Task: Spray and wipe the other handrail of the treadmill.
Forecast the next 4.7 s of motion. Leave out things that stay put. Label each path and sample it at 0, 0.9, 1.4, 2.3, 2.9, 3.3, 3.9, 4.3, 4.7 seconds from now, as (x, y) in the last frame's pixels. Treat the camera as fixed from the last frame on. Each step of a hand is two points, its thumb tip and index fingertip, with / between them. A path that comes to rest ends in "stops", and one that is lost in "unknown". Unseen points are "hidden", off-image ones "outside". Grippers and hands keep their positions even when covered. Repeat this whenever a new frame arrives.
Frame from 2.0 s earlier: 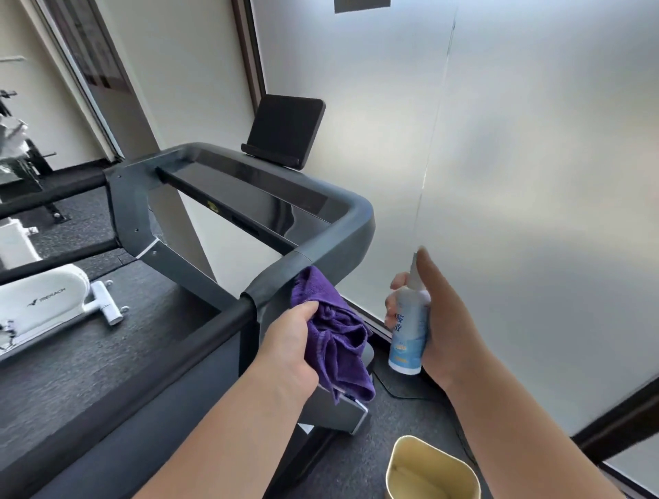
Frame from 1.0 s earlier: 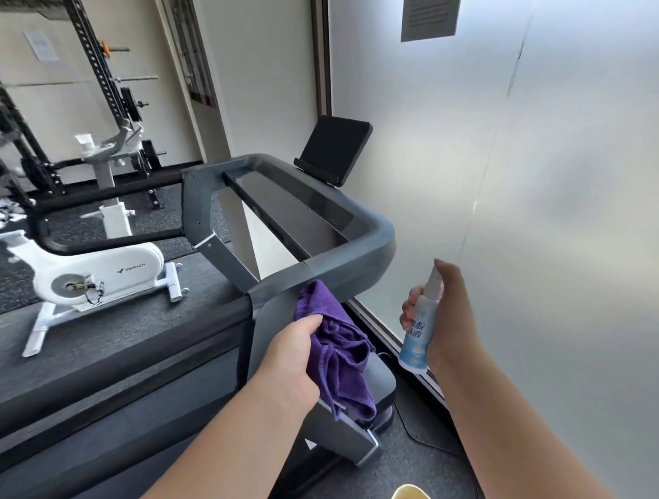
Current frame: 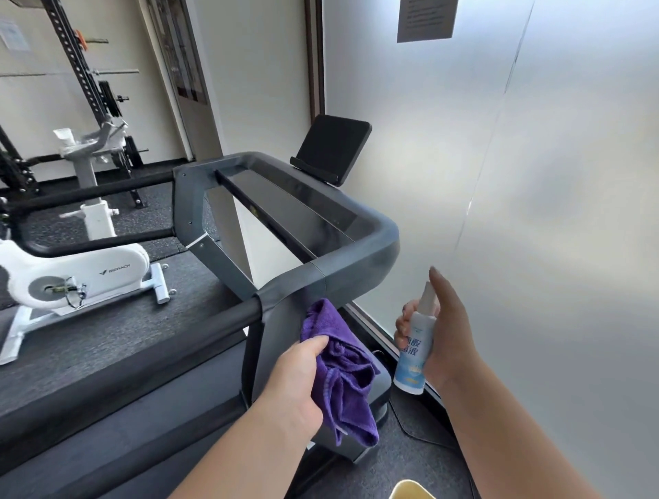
purple cleaning cloth: (343, 370) (337, 422) (348, 404) (341, 251) (355, 260) (375, 245) (387, 227) (368, 256) (306, 290)
white and blue spray bottle: (417, 345) (363, 354) (402, 349) (476, 366) (466, 357) (470, 359) (482, 382) (465, 385) (404, 384)
left hand: (332, 340)/(339, 344) (328, 388)/(331, 387) (337, 368)/(344, 362) (343, 271)/(355, 245) (364, 271)/(371, 240) (394, 256)/(396, 224) (405, 258)/(407, 245) (368, 295)/(393, 276) (305, 336)/(333, 309)
right hand: (422, 272)/(409, 319) (347, 277)/(349, 331) (399, 274)/(391, 317) (492, 290)/(470, 337) (474, 284)/(455, 329) (480, 290)/(463, 332) (493, 308)/(472, 353) (473, 306)/(452, 356) (404, 300)/(389, 356)

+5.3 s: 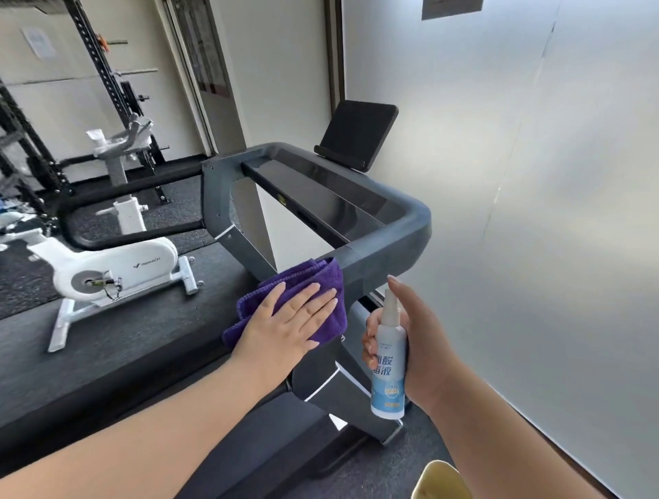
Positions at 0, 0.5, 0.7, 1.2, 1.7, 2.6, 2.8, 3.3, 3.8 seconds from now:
purple cleaning cloth: (297, 300) (352, 262) (376, 249) (408, 227) (382, 254) (289, 299) (288, 296) (298, 292) (376, 249)
white and blue spray bottle: (389, 362) (439, 362) (462, 362) (514, 379) (507, 382) (408, 391) (378, 395) (405, 390) (453, 386)
left hand: (316, 337)/(328, 292) (378, 275)/(384, 229) (400, 262)/(404, 217) (433, 245)/(434, 200) (396, 287)/(419, 255) (301, 327)/(294, 273) (292, 317)/(283, 271) (320, 291)/(295, 265) (403, 244)/(387, 214)
right hand: (377, 285)/(373, 339) (435, 284)/(424, 337) (456, 286)/(444, 340) (510, 302)/(495, 354) (494, 300)/(488, 355) (392, 305)/(388, 366) (364, 306)/(359, 368) (394, 303)/(388, 362) (441, 304)/(434, 361)

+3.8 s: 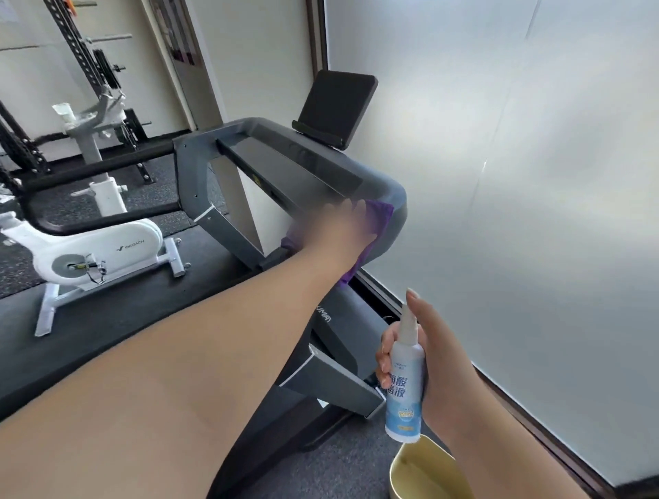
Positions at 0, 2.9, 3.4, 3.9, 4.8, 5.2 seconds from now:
purple cleaning cloth: (345, 235) hidden hidden outside (217, 304) (213, 318)
white and blue spray bottle: (406, 383) (72, 481) outside (175, 422) (324, 393) (324, 427)
right hand: (397, 297)/(390, 356) (26, 407)/(63, 458) outside (157, 334)/(165, 390) (311, 315)/(313, 369) (287, 343)/(299, 404)

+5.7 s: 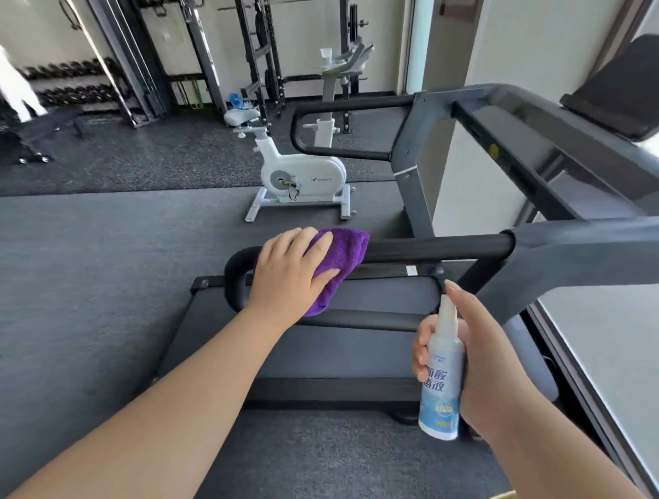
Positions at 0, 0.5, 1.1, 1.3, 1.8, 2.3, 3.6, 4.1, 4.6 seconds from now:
purple cleaning cloth: (324, 265) (247, 283) (261, 323) (255, 323) (271, 264) (401, 251) hidden hidden (125, 321)
white and blue spray bottle: (443, 377) (350, 346) (375, 381) (390, 383) (379, 384) (429, 385) hidden hidden (303, 381)
left hand: (331, 265)/(320, 235) (235, 268)/(236, 250) (247, 294)/(270, 296) (237, 312)/(265, 301) (270, 230)/(272, 248) (452, 244)/(428, 241) unknown
right hand: (435, 288)/(427, 348) (346, 268)/(340, 322) (363, 303)/(368, 359) (378, 300)/(380, 361) (365, 298)/(367, 357) (430, 299)/(420, 358) unknown

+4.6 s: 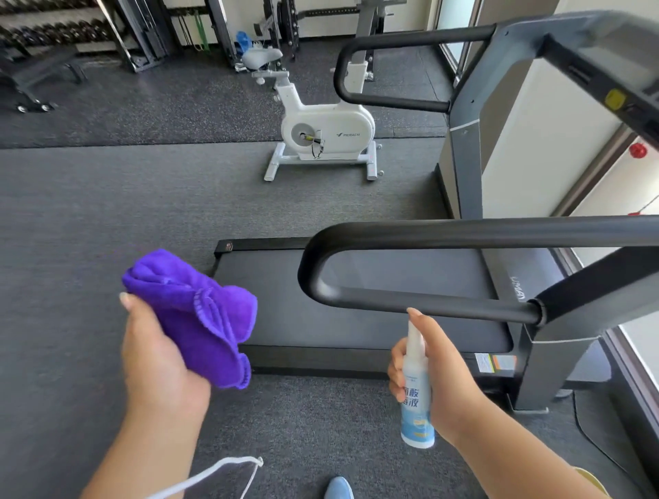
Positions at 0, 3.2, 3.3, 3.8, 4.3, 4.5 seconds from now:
purple cleaning cloth: (196, 314) (433, 311) (473, 291) (526, 301) (501, 312) (473, 311)
white and blue spray bottle: (416, 391) (561, 414) (593, 429) outside outside (623, 441)
left hand: (125, 294)/(167, 277) (412, 280)/(436, 296) (465, 247)/(468, 264) (543, 279)/(524, 267) (507, 328)/(504, 286) (483, 325)/(482, 275)
right hand: (401, 315)/(405, 367) (575, 325)/(557, 383) (611, 337)/(592, 397) outside (656, 351)/(648, 415) (618, 343)/(611, 407)

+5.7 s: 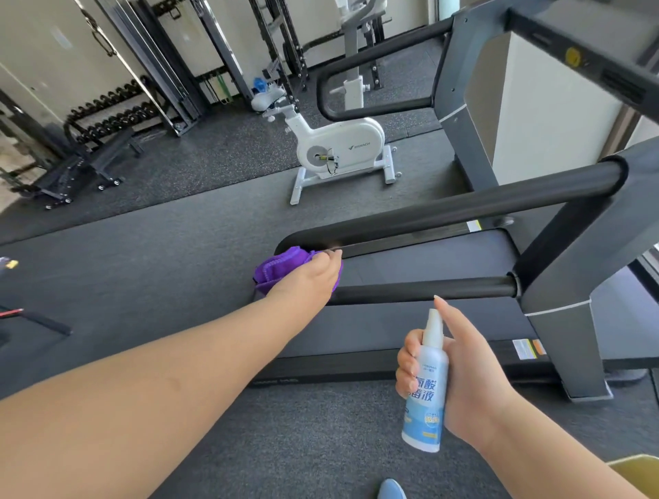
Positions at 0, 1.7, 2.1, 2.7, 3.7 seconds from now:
purple cleaning cloth: (293, 270) (479, 283) (518, 324) hidden hidden
white and blue spray bottle: (427, 388) (593, 369) outside hidden hidden
left hand: (307, 286)/(331, 258) (475, 309)/(482, 268) (528, 296)/(524, 296) unknown
right hand: (423, 302)/(421, 359) (641, 281)/(595, 341) outside unknown

